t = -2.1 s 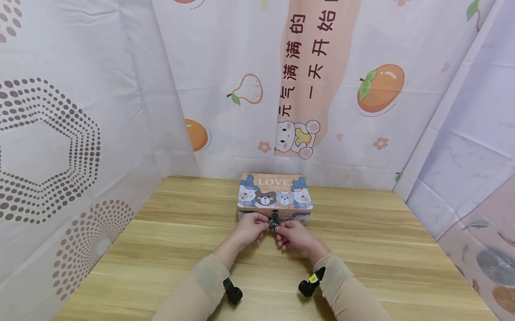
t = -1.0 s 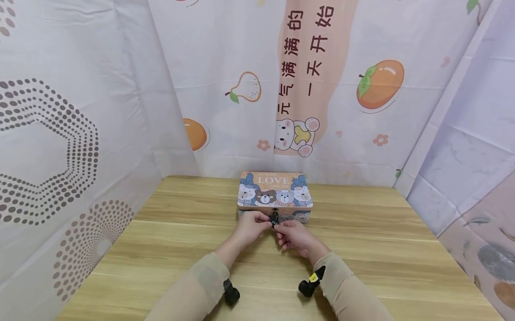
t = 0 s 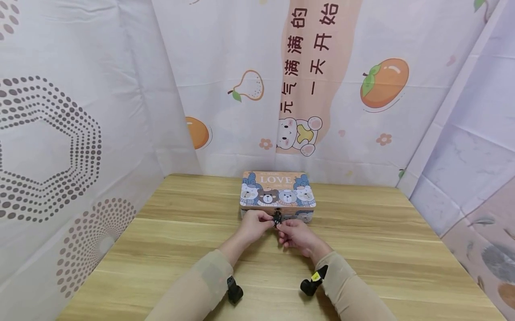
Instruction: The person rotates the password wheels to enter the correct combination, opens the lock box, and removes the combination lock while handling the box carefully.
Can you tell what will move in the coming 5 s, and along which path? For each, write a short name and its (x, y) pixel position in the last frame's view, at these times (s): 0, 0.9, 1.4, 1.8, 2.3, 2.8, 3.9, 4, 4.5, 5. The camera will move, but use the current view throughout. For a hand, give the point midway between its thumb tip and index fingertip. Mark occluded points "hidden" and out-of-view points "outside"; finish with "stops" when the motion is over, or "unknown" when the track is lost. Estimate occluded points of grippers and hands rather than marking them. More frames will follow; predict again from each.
small black combination padlock: (278, 220) (277, 220) (278, 220) (278, 218) (280, 218) (282, 219) (287, 216) (289, 216) (290, 219) (292, 225)
left hand: (272, 224) (271, 225) (272, 222) (272, 220) (274, 219) (275, 221) (282, 218) (283, 218) (284, 221) (286, 228)
right hand: (276, 232) (276, 232) (274, 230) (273, 228) (275, 227) (277, 229) (290, 227) (291, 227) (294, 230) (298, 233)

